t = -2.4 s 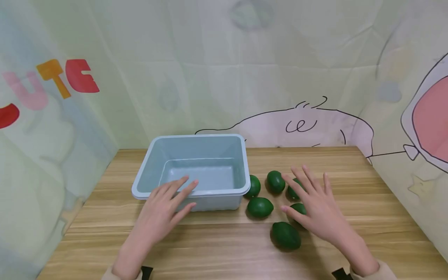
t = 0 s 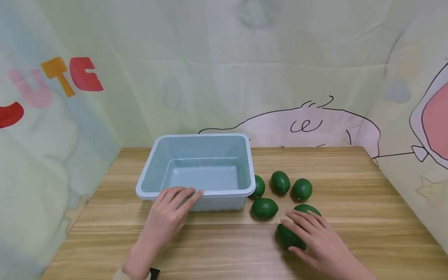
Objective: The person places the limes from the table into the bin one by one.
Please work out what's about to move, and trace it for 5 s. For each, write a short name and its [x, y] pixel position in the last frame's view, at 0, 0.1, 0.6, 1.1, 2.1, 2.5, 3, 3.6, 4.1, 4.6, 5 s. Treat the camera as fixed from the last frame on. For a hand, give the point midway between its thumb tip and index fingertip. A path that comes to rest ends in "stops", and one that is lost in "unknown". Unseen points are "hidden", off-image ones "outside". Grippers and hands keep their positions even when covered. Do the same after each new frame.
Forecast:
green lime: [290, 236] [290, 236] [290, 236] [290, 236] [288, 237] [289, 237] [290, 236] [292, 232] [292, 225] [291, 217] [290, 209]
right hand: [273, 232] [274, 235] [274, 242] [273, 241] [272, 238] [273, 239] [273, 238] [274, 234] [274, 227] [273, 218] [271, 211]

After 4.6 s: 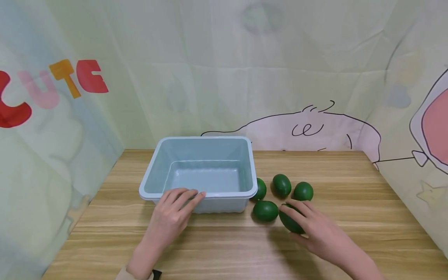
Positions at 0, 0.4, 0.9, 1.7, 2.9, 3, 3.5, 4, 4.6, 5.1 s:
green lime: [293, 219] [291, 212] [288, 203] [279, 183] [253, 167] [251, 166] [241, 162] [233, 159] [222, 166] [181, 188]
right hand: [275, 220] [273, 213] [270, 204] [261, 184] [238, 169] [236, 168] [226, 164] [218, 162] stops

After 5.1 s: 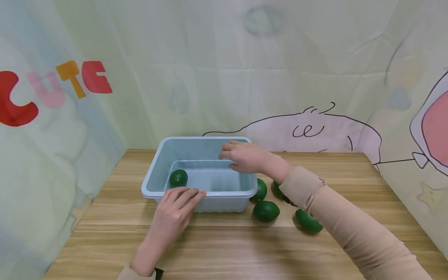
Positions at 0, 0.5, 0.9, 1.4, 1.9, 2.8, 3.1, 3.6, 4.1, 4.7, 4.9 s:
right hand: [216, 163] [220, 164] [227, 163] [231, 163] [235, 165] [249, 169] [251, 174] [253, 184] [253, 195] [254, 201] [254, 202]

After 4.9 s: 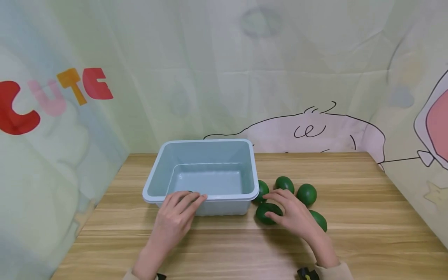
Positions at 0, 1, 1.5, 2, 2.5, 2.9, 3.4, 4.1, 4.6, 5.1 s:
green lime: [268, 214] [268, 214] [266, 214] [267, 215] [267, 215] [268, 215] [271, 214] [278, 206] [278, 200] [276, 191]
right hand: [255, 204] [254, 210] [254, 212] [252, 213] [252, 212] [254, 212] [257, 212] [263, 204] [263, 197] [261, 190]

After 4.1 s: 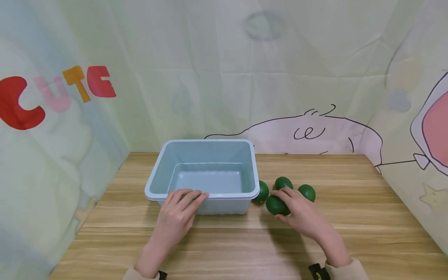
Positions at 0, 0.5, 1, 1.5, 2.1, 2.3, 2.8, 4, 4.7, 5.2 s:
green lime: [278, 205] [278, 199] [276, 191] [272, 182] [263, 175] [260, 172] [252, 167] [235, 162] [228, 163] [226, 164]
right hand: [263, 203] [263, 196] [261, 189] [258, 181] [250, 174] [247, 171] [239, 167] [223, 163] [217, 163] [215, 164]

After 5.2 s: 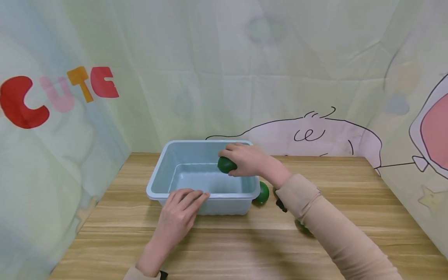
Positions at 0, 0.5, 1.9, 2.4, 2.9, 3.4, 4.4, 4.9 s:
green lime: [227, 164] [228, 165] [233, 181] stops
right hand: [216, 165] [217, 166] [220, 167] [220, 164] [223, 162] [228, 161] [236, 166] [245, 171]

